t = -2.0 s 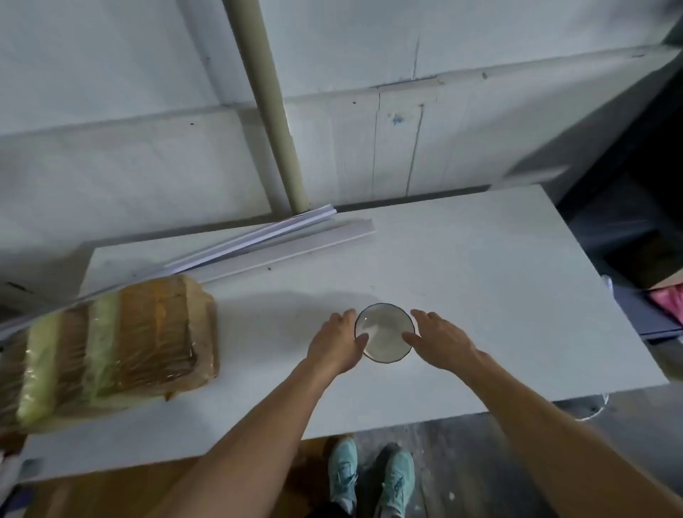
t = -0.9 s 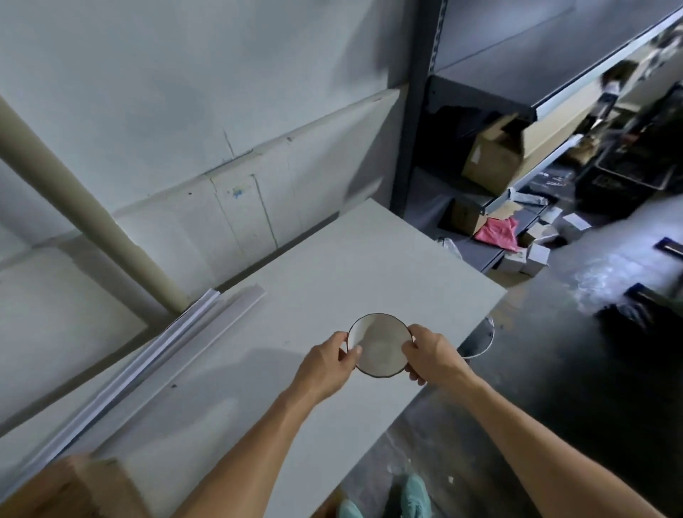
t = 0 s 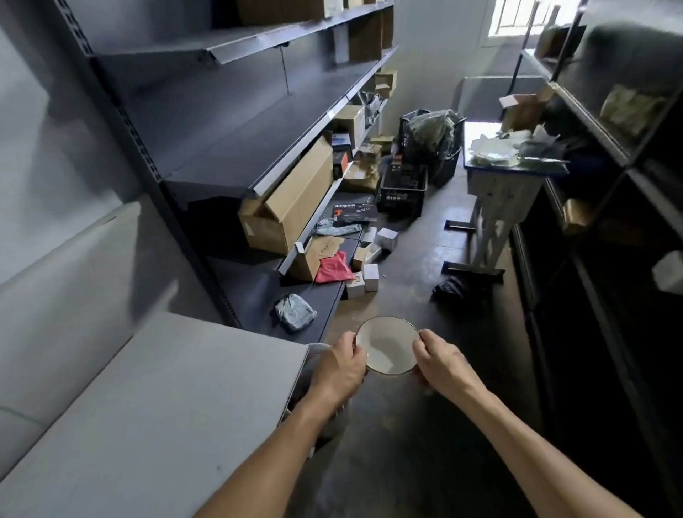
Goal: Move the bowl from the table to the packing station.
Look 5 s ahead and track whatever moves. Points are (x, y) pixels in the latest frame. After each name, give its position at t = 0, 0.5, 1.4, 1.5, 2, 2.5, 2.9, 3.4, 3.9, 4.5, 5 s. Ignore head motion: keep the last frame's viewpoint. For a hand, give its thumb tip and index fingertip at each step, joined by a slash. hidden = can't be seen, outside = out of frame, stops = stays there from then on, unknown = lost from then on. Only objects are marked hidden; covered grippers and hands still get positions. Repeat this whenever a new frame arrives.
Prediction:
white bowl with brown rim: (386, 345) (456, 300) (424, 188) (427, 182) (443, 147) (452, 120) (450, 111) (462, 99) (479, 101) (482, 107) (487, 113)
left hand: (358, 344)/(357, 348) (434, 290)/(428, 302) (409, 183)/(409, 194) (412, 177)/(412, 187) (429, 148)/(429, 155) (440, 121)/(441, 126) (441, 111)/(440, 118) (453, 97)/(453, 104) (471, 98)/(469, 102) (477, 104)/(475, 107) (482, 109)/(480, 113)
right hand: (418, 340)/(413, 353) (485, 304)/(476, 315) (441, 184)/(438, 196) (442, 178)/(439, 189) (459, 145)/(458, 152) (464, 119)/(465, 123) (461, 109)/(459, 114) (472, 97)/(471, 104) (487, 100)/(485, 106) (488, 105)/(486, 113) (491, 114)/(489, 120)

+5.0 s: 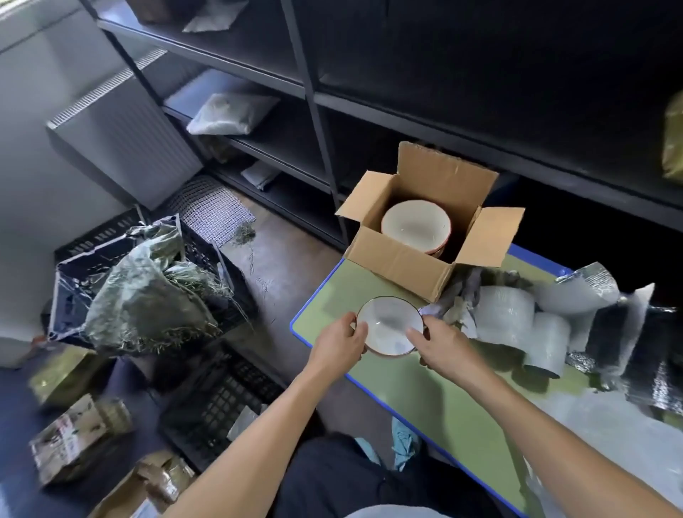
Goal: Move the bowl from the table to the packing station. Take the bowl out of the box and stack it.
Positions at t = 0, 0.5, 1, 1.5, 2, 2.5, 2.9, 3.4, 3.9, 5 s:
white bowl with brown rim: (390, 326) (382, 327) (373, 329) stops
white bowl with red rim: (416, 226) (416, 226) (416, 226) (416, 226) (416, 226) (416, 226) (411, 226) (410, 223) (417, 211) (381, 277)
left hand: (362, 323)/(365, 332) (358, 318)/(360, 311) (350, 318)/(355, 312) (346, 282)/(352, 278) (354, 228)/(355, 220) (381, 213)/(375, 203) (371, 205)/(367, 214) (377, 204)/(366, 209) (372, 198)/(363, 201) (355, 256)/(359, 255)
right hand: (409, 327)/(421, 340) (399, 335)/(408, 336) (385, 341)/(394, 348) (397, 338)/(414, 326) (410, 265)/(406, 269) (440, 233)/(444, 240) (440, 238)/(453, 226) (448, 234)/(455, 223) (460, 224)/(457, 225) (421, 293)/(419, 284)

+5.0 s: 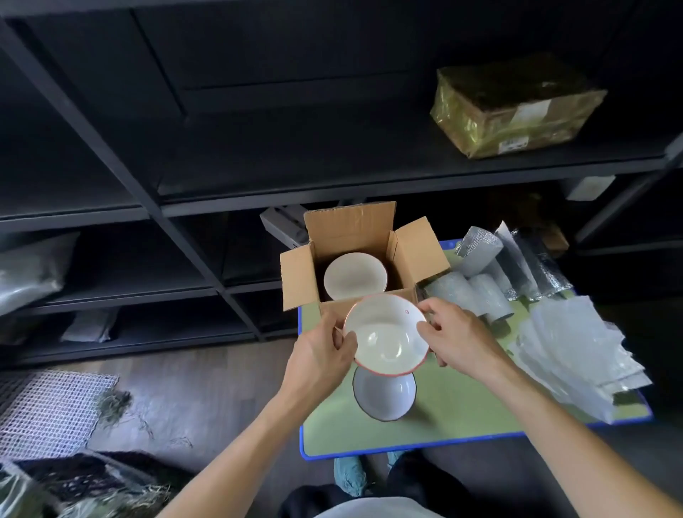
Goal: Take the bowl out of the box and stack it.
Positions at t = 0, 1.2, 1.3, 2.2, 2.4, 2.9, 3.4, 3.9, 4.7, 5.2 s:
white bowl with red rim: (386, 334) (386, 381) (386, 381) (387, 392) stops
white bowl with dark rim: (355, 277) (355, 277) (355, 277) (355, 277) (355, 277) (352, 278) (353, 278) (357, 260) (386, 317) (391, 371)
left hand: (349, 333)/(351, 330) (356, 376)/(349, 371) (358, 374)/(349, 370) (333, 278)/(327, 286) (323, 273)/(314, 278) (309, 275)/(302, 273) (312, 268)/(303, 269) (308, 260)/(299, 269) (344, 311)/(336, 323) (352, 362)/(341, 377)
right hand: (424, 323)/(414, 318) (417, 373)/(418, 362) (417, 372)/(419, 362) (390, 284)/(388, 279) (384, 275)/(383, 268) (381, 274)/(383, 263) (387, 269)/(384, 264) (396, 249)/(392, 249) (429, 307)/(424, 308) (426, 360)/(425, 357)

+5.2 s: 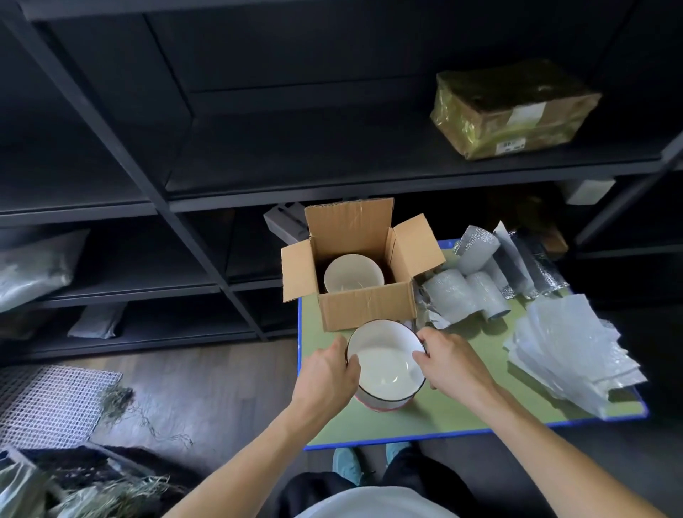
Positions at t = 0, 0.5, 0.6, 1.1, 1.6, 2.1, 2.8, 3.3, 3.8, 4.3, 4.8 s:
white bowl with dark rim: (353, 276) (353, 276) (353, 276) (353, 276) (353, 276) (350, 278) (351, 276) (362, 250) (374, 275) (382, 337) (388, 364)
left hand: (349, 351)/(337, 364) (354, 357)/(340, 365) (354, 351)/(338, 358) (322, 285)/(314, 286) (329, 279)/(312, 261) (329, 277)/(310, 261) (329, 282)/(310, 264) (332, 266)/(315, 254) (342, 278)/(337, 270) (347, 330)/(337, 332) (350, 356)/(340, 358)
right hand: (421, 351)/(421, 348) (412, 356)/(421, 352) (409, 352)/(418, 345) (390, 289)/(392, 283) (367, 274)/(372, 264) (375, 272)/(373, 261) (375, 268)/(371, 248) (402, 236)/(391, 222) (420, 262)/(403, 250) (427, 323)/(407, 308) (427, 350)/(412, 326)

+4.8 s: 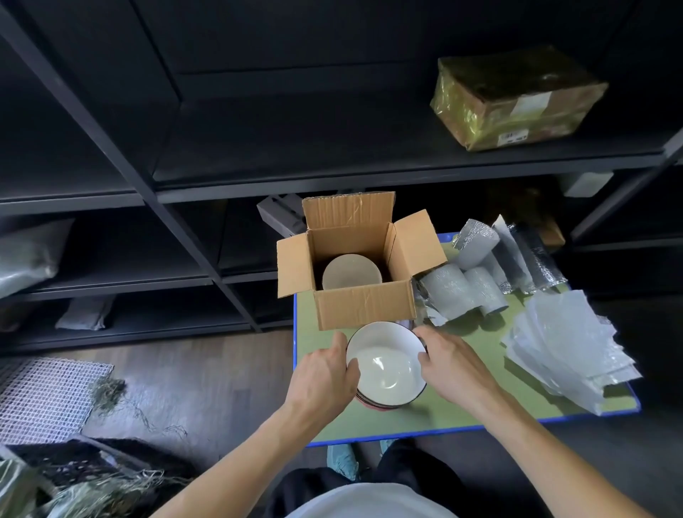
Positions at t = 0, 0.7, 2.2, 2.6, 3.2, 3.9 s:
white bowl with dark rim: (352, 274) (352, 274) (346, 275) (346, 274) (352, 243) (387, 293)
left hand: (348, 355)/(338, 358) (331, 298)/(324, 302) (344, 283)/(305, 255) (343, 283)/(305, 260) (343, 286)/(308, 256) (335, 288)/(341, 291)
right hand: (427, 350)/(412, 324) (398, 312)/(399, 299) (374, 268)/(369, 255) (373, 264)/(370, 255) (396, 232)/(390, 227) (437, 281)/(436, 283)

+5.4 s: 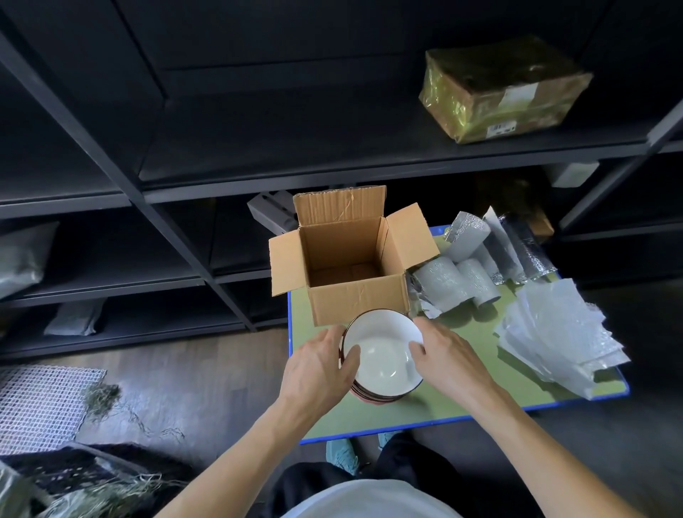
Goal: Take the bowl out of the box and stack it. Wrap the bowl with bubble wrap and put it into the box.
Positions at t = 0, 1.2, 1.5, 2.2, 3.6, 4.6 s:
sheet of bubble wrap: (559, 320) (559, 320) (559, 320) (559, 320) (549, 295) (457, 276)
left hand: (355, 343)/(349, 330) (351, 322)/(347, 309) (374, 306)/(373, 295) (524, 326)/(519, 302) (524, 279)/(534, 277) (432, 272)/(438, 270)
right hand: (419, 339)/(413, 324) (406, 328)/(404, 310) (424, 310)/(418, 309) (577, 346)/(574, 327) (591, 298)/(615, 276) (503, 263)/(501, 267)

